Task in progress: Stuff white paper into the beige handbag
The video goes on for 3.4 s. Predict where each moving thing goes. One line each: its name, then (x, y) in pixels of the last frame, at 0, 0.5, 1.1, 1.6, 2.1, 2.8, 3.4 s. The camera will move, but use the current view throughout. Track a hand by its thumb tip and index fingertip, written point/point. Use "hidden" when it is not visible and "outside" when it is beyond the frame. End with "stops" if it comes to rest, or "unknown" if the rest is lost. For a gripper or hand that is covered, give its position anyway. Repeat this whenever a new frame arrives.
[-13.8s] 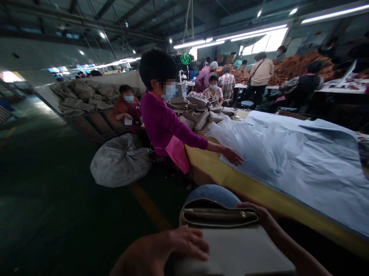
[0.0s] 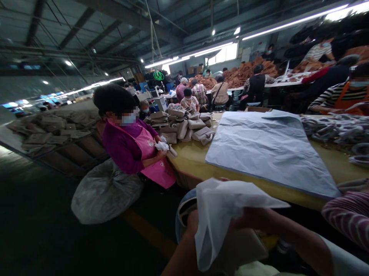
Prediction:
beige handbag: (234, 247) (219, 244) (222, 233) (215, 223) (215, 223) (217, 236) (219, 237)
white paper sheet: (222, 209) (208, 217) (207, 211) (207, 209) (207, 203) (199, 205) (206, 210)
right hand: (229, 214)/(221, 200) (214, 222)/(211, 220) (214, 221)/(206, 209) (215, 216)/(206, 206) (218, 195)/(205, 191) (216, 212)/(208, 203) unknown

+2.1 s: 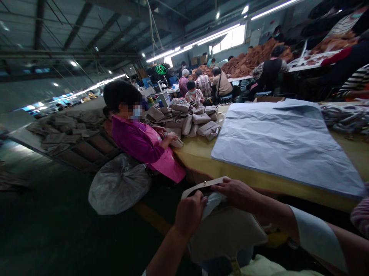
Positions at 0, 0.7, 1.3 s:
beige handbag: (222, 224) (224, 239) (226, 241)
white paper sheet: (213, 202) (205, 205) (212, 211)
left hand: (203, 199)/(202, 201) (214, 222)/(214, 207) (218, 229)/(220, 216)
right hand: (225, 195)/(211, 190) (223, 213)/(215, 202) unknown

